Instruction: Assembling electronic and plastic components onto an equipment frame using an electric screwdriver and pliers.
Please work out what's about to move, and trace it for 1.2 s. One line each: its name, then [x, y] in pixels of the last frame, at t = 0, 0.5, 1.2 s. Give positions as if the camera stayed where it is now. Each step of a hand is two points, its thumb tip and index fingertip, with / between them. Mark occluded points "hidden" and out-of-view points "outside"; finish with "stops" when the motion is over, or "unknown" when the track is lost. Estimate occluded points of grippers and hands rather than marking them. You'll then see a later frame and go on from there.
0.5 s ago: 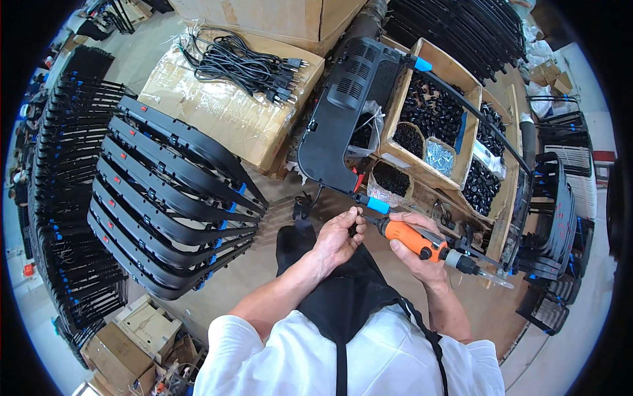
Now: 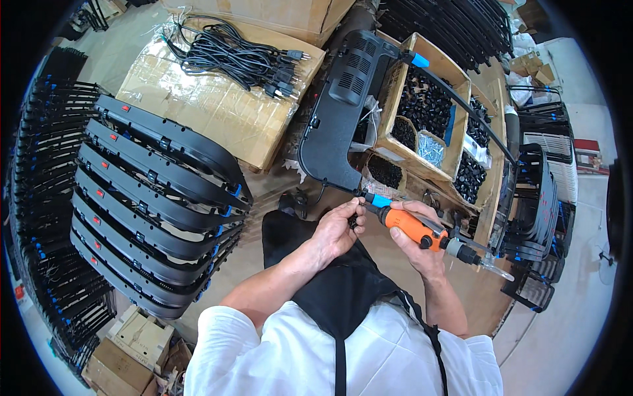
orange electric screwdriver: [420, 232] [409, 215] [390, 204]
left hand: [353, 199]/[361, 202] [348, 206]/[358, 216] [342, 207]/[348, 206]
right hand: [392, 232]/[404, 206] [383, 213]/[393, 190] [369, 209]/[371, 191]

